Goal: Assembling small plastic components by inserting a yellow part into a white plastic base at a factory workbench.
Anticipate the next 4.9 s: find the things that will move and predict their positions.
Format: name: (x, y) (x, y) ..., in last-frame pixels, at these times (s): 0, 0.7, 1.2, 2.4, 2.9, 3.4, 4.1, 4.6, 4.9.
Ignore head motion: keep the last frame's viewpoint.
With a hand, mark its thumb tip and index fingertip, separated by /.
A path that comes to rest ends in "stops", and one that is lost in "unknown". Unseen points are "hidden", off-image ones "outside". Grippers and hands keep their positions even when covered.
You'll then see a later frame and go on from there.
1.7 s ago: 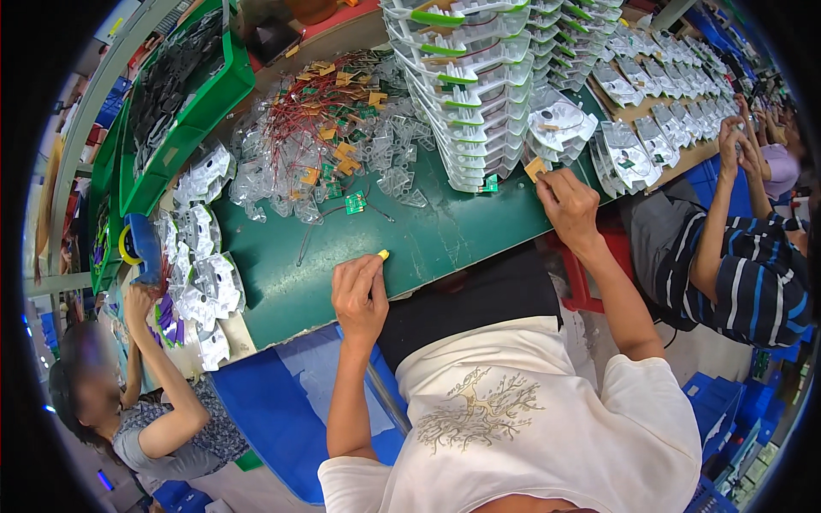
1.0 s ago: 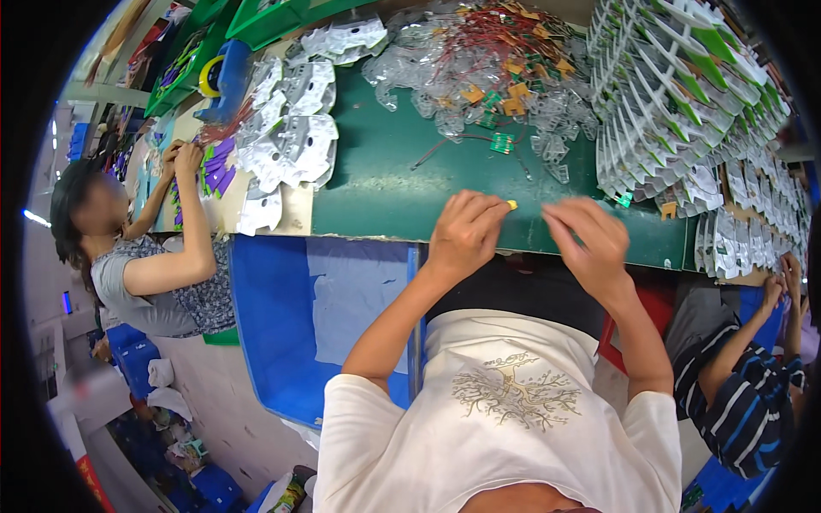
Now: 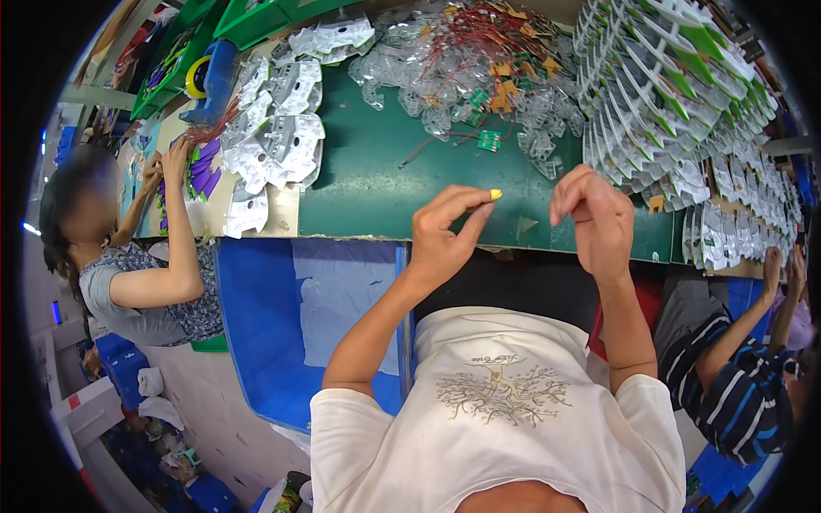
white and grey plastic base: (295, 147) (295, 147) (295, 147) (504, 221) (501, 221) (516, 240) (521, 241) stops
green circuit board with wires: (526, 228) hidden hidden hidden (586, 219) (598, 244) hidden hidden hidden
left hand: (488, 208)/(491, 194) (535, 225)/(536, 208) (516, 235)/(518, 218) (504, 260)/(511, 236) (497, 248)/(498, 230) (516, 179)/(541, 168) (495, 235)/(508, 220) (509, 236)/(519, 223) (508, 229)/(513, 221)
right hand: (583, 180)/(566, 206) (551, 227)/(554, 224) (523, 234)/(518, 227) (550, 231)/(551, 223) (519, 227)/(518, 221) (540, 244)/(530, 231) (545, 239)/(531, 226) (538, 224)/(543, 219) (539, 227)/(548, 220)

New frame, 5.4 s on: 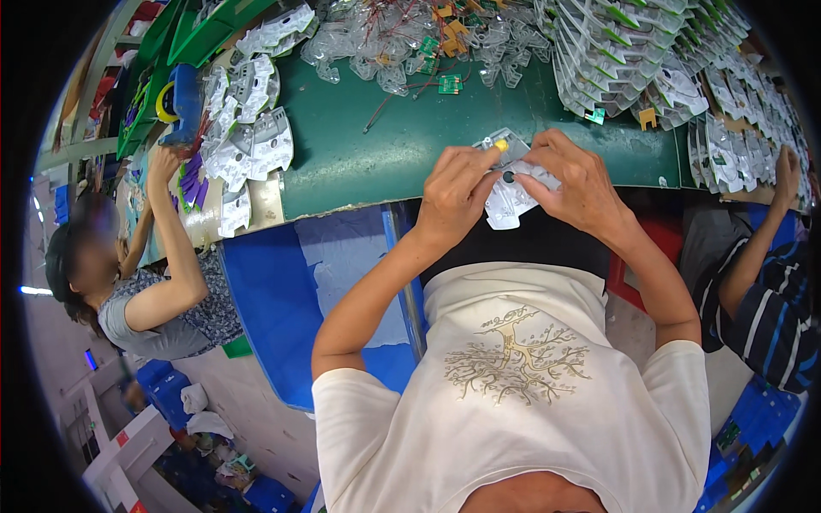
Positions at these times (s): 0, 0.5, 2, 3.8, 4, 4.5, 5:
white and grey plastic base: (512, 180) (512, 177) (666, 75) hidden hidden hidden hidden
white and grey plastic base: (269, 141) (269, 141) (269, 141) (269, 141) (269, 141) (270, 142) (425, 158)
green circuit board with wires: hidden (552, 226) (653, 69) hidden hidden hidden hidden
green circuit board with wires: (449, 85) (449, 85) (449, 85) hidden hidden (491, 147) hidden
left hand: (497, 178)/(499, 155) (497, 176)/(522, 129) (461, 173)/(462, 151) (442, 168)/(436, 151) (422, 168)/(428, 150) (292, 169)/(288, 152) (453, 200)/(435, 175)
right hand: (524, 178)/(532, 163) (547, 195)/(537, 183) (700, 89)/(702, 84) (453, 164)/(447, 158) (438, 168)/(433, 164) (473, 111)/(472, 108) (451, 151)/(452, 144)

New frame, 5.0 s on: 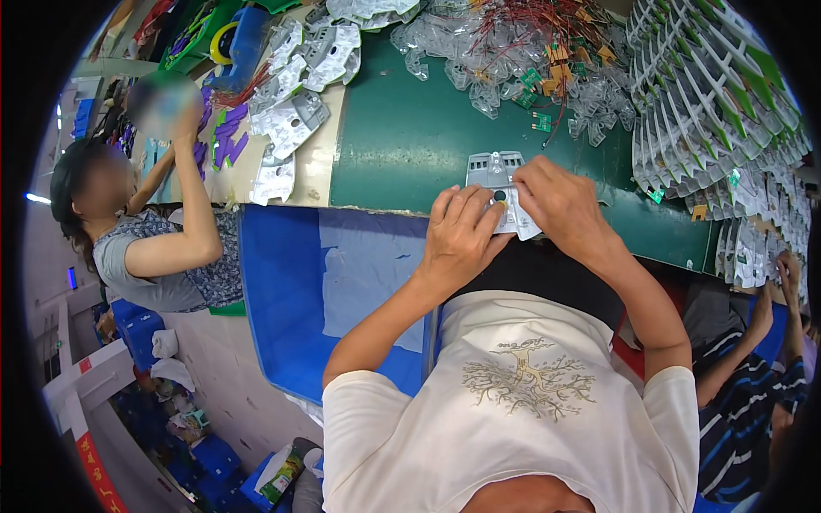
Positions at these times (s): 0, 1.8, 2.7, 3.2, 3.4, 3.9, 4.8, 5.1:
white and grey plastic base: (502, 194) (506, 210) (503, 213) (505, 214) (505, 212) stops
small clear plastic cover: hidden hidden (431, 157) (503, 174) (505, 174) (508, 174) (511, 173) (512, 167)
left hand: (506, 236)/(500, 209) (448, 143)/(436, 116) (424, 190)/(426, 168) (481, 207)/(494, 191) (488, 207)/(498, 192) (499, 206)/(501, 176) (495, 204)/(520, 161) (497, 192)/(516, 148)
right hand: (522, 192)/(526, 186) (533, 206)/(519, 196) (533, 200)/(518, 193) (532, 201)/(520, 193) (528, 199)/(521, 190) (529, 202)/(536, 189) (533, 240)/(525, 229) (561, 223)/(564, 211)

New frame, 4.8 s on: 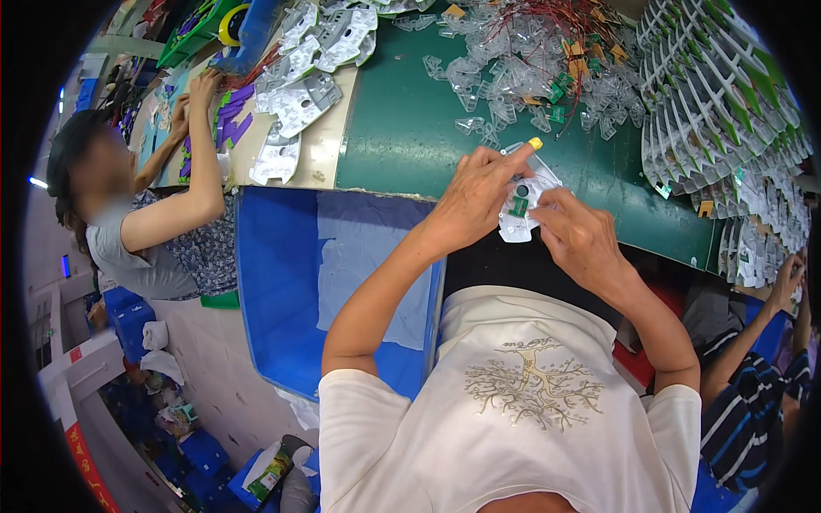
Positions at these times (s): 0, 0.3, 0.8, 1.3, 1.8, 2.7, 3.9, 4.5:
white and grey plastic base: (525, 192) (530, 186) (651, 242) (736, 162) hidden hidden hidden hidden
green circuit board with wires: (518, 205) (518, 199) (645, 253) (728, 150) hidden hidden hidden hidden
small clear plastic cover: (523, 155) (525, 149) (645, 201) hidden hidden hidden hidden hidden
left hand: (505, 186)/(534, 142) (508, 173)/(530, 129) (492, 153)/(502, 133) (494, 157)/(492, 148) (512, 152)/(510, 150) (522, 152)/(517, 152) (512, 149)/(508, 132) (531, 151)/(531, 132)
right hand: (543, 223)/(536, 212) (572, 208)/(576, 194) (687, 270)/(692, 265) (757, 180)/(759, 175) (706, 179)/(710, 161) (576, 12)/(571, 7) (602, 121)/(605, 111) (566, 166)/(560, 149)

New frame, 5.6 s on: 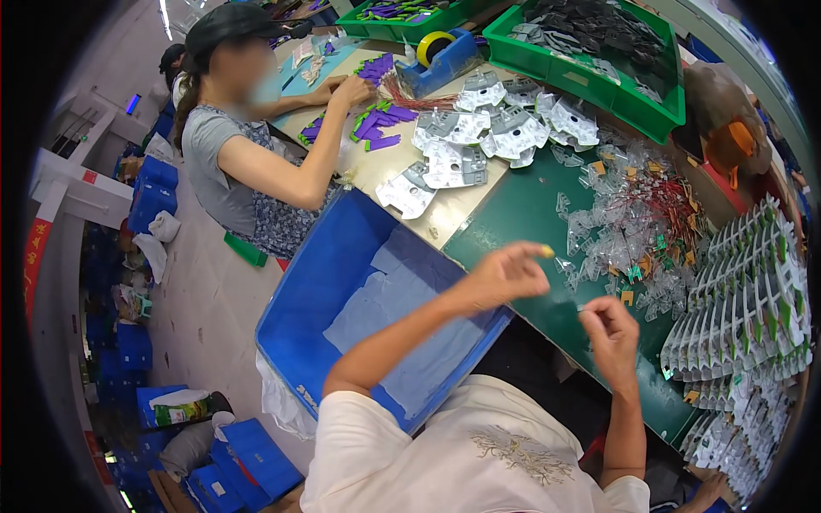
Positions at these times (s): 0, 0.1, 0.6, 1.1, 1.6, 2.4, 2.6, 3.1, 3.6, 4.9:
white and grey plastic base: (454, 167) (454, 167) (526, 262) (573, 336) (561, 335) (569, 338) (571, 340) (571, 339) (568, 348) (581, 341)
small clear plastic cover: hidden hidden hidden hidden hidden (551, 288) (553, 288) (582, 314) (581, 320) (589, 312)
left hand: (538, 281)/(540, 251) (491, 239)/(485, 196) (514, 292)/(530, 277) (544, 365)/(559, 348) (552, 282)/(567, 270) (528, 308)/(546, 296) (537, 312)/(551, 297) (551, 331)/(572, 322) (554, 340)/(570, 330) (565, 335)/(604, 316)
right hand: (585, 316)/(587, 314) (608, 312)/(610, 310) (618, 326)/(619, 325) (590, 349)/(594, 342) (577, 347)/(574, 336) (588, 343)/(583, 331) (588, 346)/(583, 334) (586, 346)/(581, 337) (585, 343)/(585, 340) (597, 370)/(597, 354)

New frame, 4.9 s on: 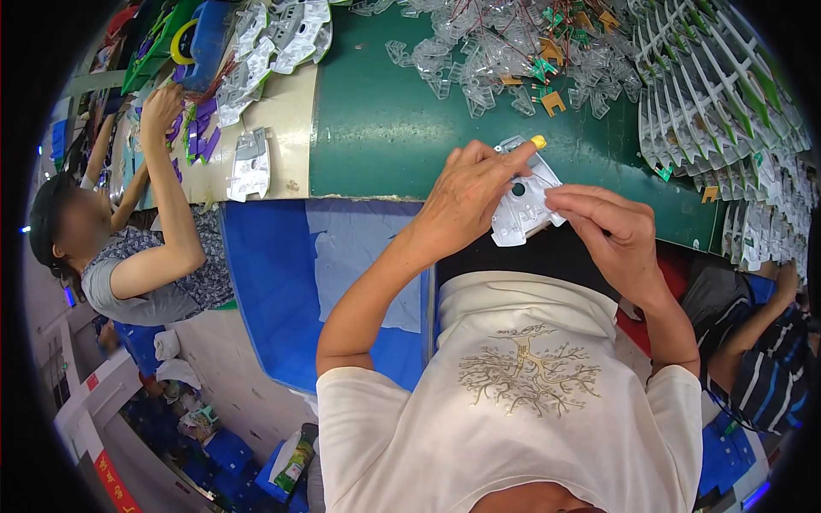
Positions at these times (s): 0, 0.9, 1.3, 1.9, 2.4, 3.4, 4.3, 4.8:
white and grey plastic base: (522, 191) (517, 197) (759, 215) (776, 172) hidden hidden hidden hidden
green circuit board with wires: (544, 69) (544, 69) (544, 69) (544, 69) (544, 78) (544, 98) hidden hidden
left hand: (506, 189)/(535, 143) (484, 174)/(505, 143) (492, 154)/(498, 137) (514, 164)/(517, 151) (518, 171)/(522, 159) (513, 102)/(514, 75) (511, 182)/(519, 165) (276, 188)/(266, 172)
right hand: (567, 215)/(551, 197) (561, 213)/(567, 202) (774, 258)/(778, 256) (771, 214)/(778, 206) (534, 55)/(538, 51) (567, 147)/(574, 147) (522, 173)/(517, 169) (536, 161)/(539, 161)

